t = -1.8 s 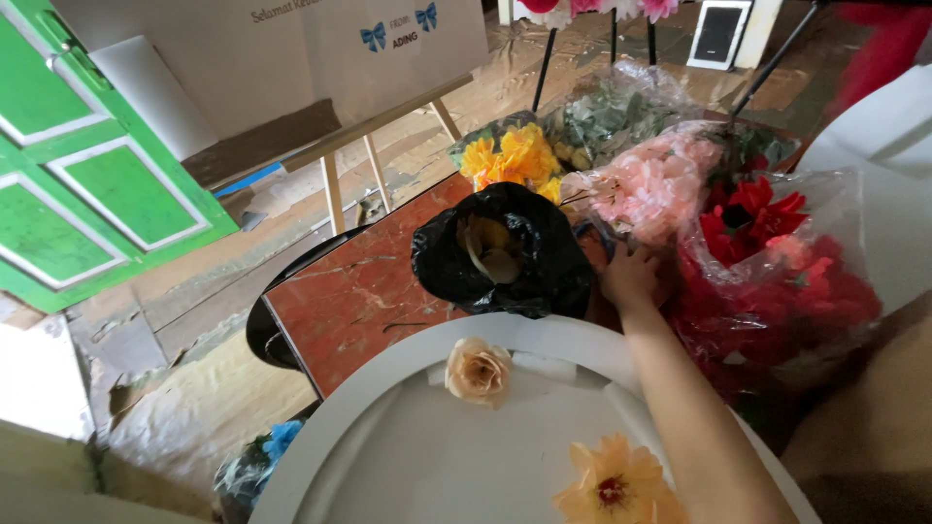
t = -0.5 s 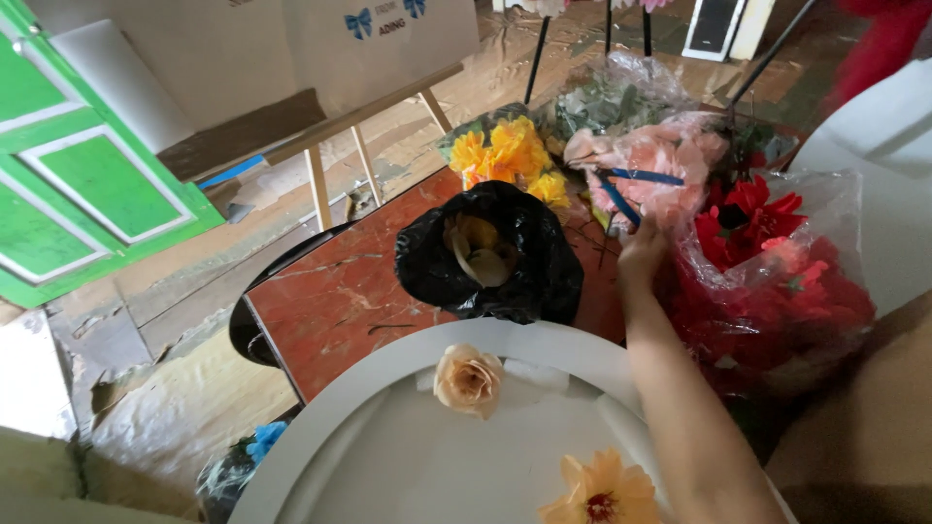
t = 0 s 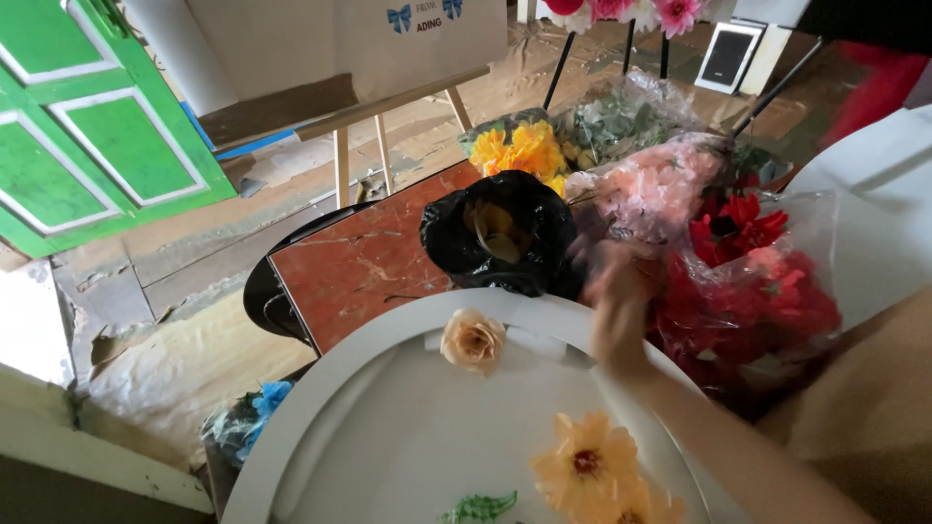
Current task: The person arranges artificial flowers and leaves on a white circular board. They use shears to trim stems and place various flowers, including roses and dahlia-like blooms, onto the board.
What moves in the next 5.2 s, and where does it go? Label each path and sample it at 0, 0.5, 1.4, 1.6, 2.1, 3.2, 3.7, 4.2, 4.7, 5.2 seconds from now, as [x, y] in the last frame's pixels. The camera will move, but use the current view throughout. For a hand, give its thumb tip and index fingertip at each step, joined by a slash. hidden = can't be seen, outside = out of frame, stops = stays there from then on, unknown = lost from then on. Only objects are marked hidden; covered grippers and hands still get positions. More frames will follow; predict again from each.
blue-handled shears: [594, 255] [484, 466] outside outside outside outside outside outside outside outside
right hand: [610, 284]/[602, 265] [521, 492]/[513, 479] outside outside outside outside outside outside outside outside

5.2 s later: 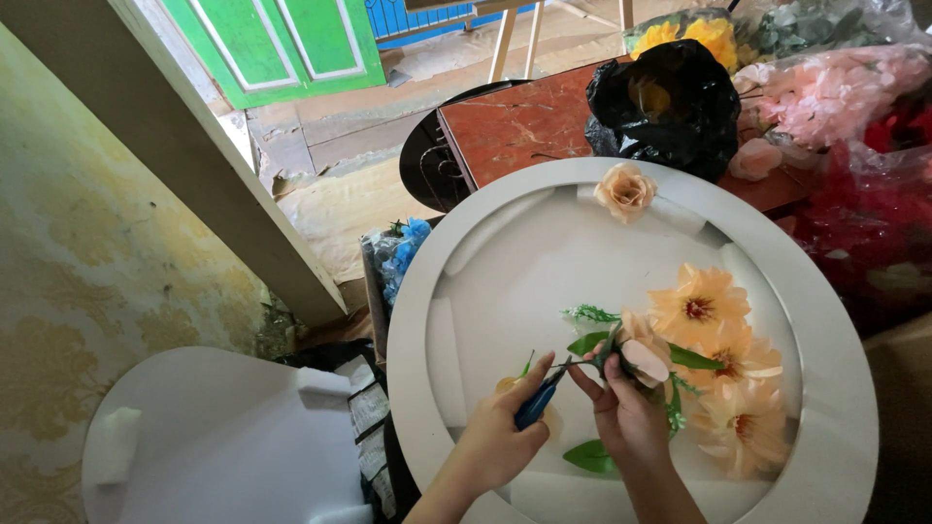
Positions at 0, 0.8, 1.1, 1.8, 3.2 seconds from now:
left hand: [535, 424]/[554, 350] [538, 426]/[563, 344] [545, 429]/[571, 353] [551, 416]/[572, 355] [553, 397]/[557, 362]
right hand: [612, 359]/[613, 339] [619, 358]/[620, 337] [622, 358]/[619, 335] [609, 361]/[613, 332] [589, 358]/[593, 344]

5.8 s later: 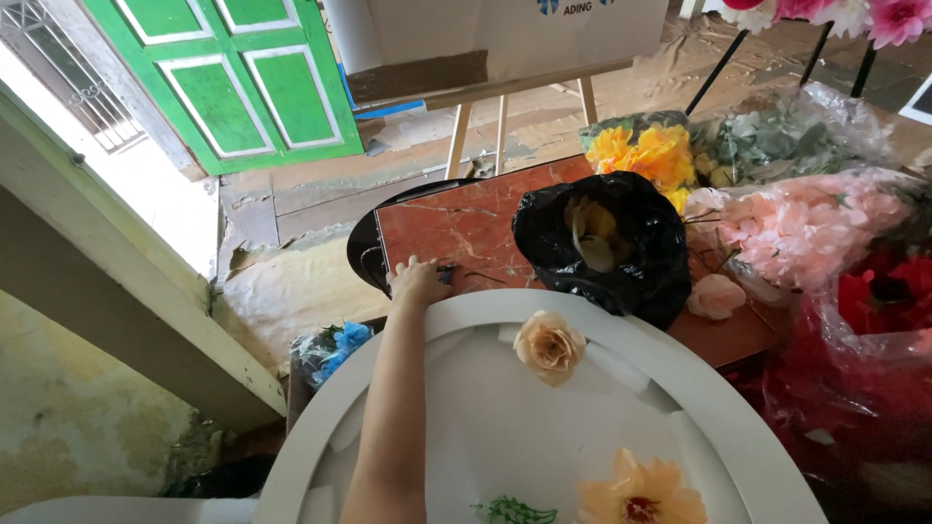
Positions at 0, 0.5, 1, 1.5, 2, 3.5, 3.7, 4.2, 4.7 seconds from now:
peach rose with green sprig: hidden hidden outside outside outside [426, 417] [466, 347] [484, 325] [485, 333]
left hand: [454, 290]/[438, 261] [461, 293]/[435, 270] [438, 248]/[441, 238] outside outside [420, 428]/[427, 412] [461, 360]/[462, 338] [473, 327]/[469, 335] [476, 334]/[469, 344]

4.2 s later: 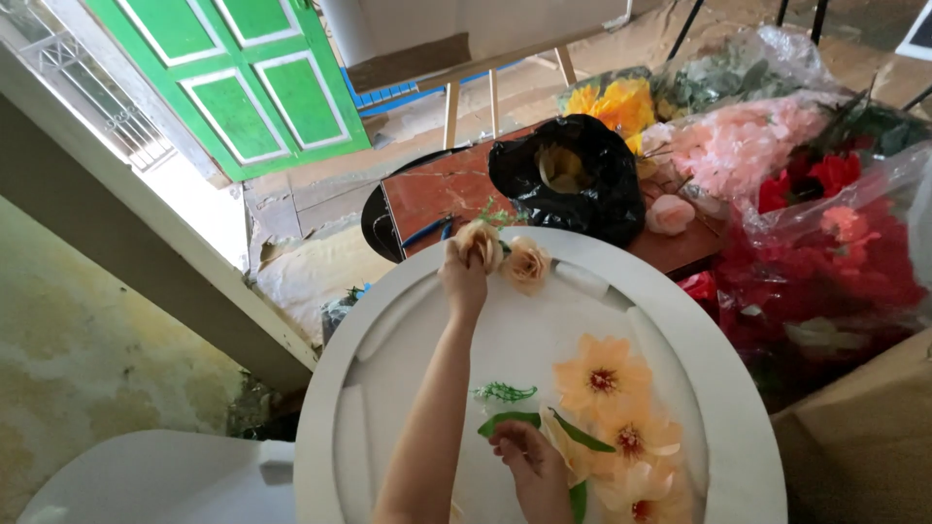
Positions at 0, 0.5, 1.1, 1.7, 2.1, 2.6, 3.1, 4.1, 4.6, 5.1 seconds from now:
peach rose with green sprig: [479, 246] [482, 255] [482, 258] [484, 259] [479, 266] stops
cream anthurium flower: [439, 500] [439, 500] [439, 500] [439, 500] [439, 500] [441, 465] outside outside outside outside
left hand: [471, 250]/[468, 257] [474, 258]/[470, 266] [478, 244]/[477, 271] [486, 272]/[493, 254] [431, 378]/[453, 372] [425, 466]/[417, 475] outside outside outside outside
right hand: [505, 436]/[495, 432] [504, 436]/[493, 431] [509, 432]/[499, 430] [513, 430]/[503, 424] [526, 428]/[517, 422] [508, 445]/[501, 435] [507, 441]/[501, 431] [519, 433]/[510, 427] [520, 434]/[512, 427] [524, 431]/[521, 420]

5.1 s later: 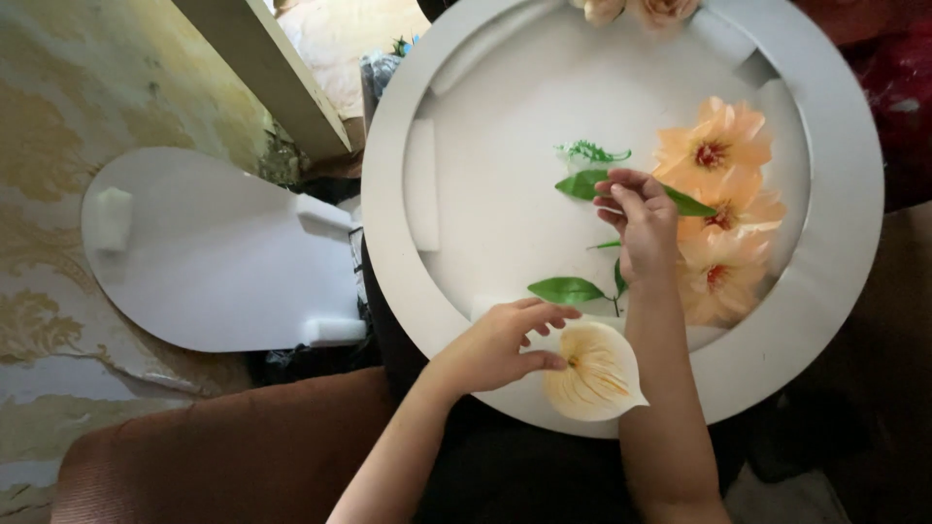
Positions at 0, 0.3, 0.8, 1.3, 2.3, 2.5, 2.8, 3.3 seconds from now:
cream anthurium flower: [593, 371] [593, 385] [581, 372] [551, 376] [567, 385] [553, 364] [524, 357] [518, 353]
left hand: [563, 367]/[579, 314] [585, 359]/[597, 355] [572, 429]/[533, 393] [256, 307]/[229, 255] [557, 376]/[563, 330] [558, 355]/[555, 315] [625, 380]/[622, 393] [601, 371]/[604, 373]
right hand: [615, 187]/[614, 175] [616, 183]/[614, 170] [623, 179]/[618, 169] [622, 184]/[622, 172] [720, 192]/[746, 173] [768, 197]/[782, 190] [747, 196]/[773, 190] [724, 206]/[736, 198]

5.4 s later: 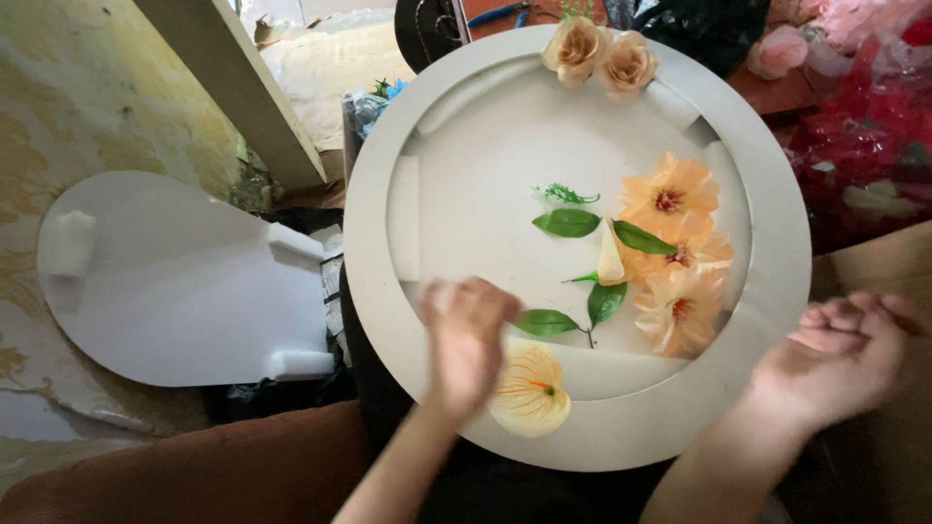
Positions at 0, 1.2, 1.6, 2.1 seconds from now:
left hand: [493, 324]/[519, 308] [440, 290]/[449, 266] [437, 284]/[442, 290] [435, 285]/[440, 288]
right hand: [861, 311]/[887, 307] [610, 346]/[598, 346] [634, 342]/[621, 343] [634, 335]/[627, 334]

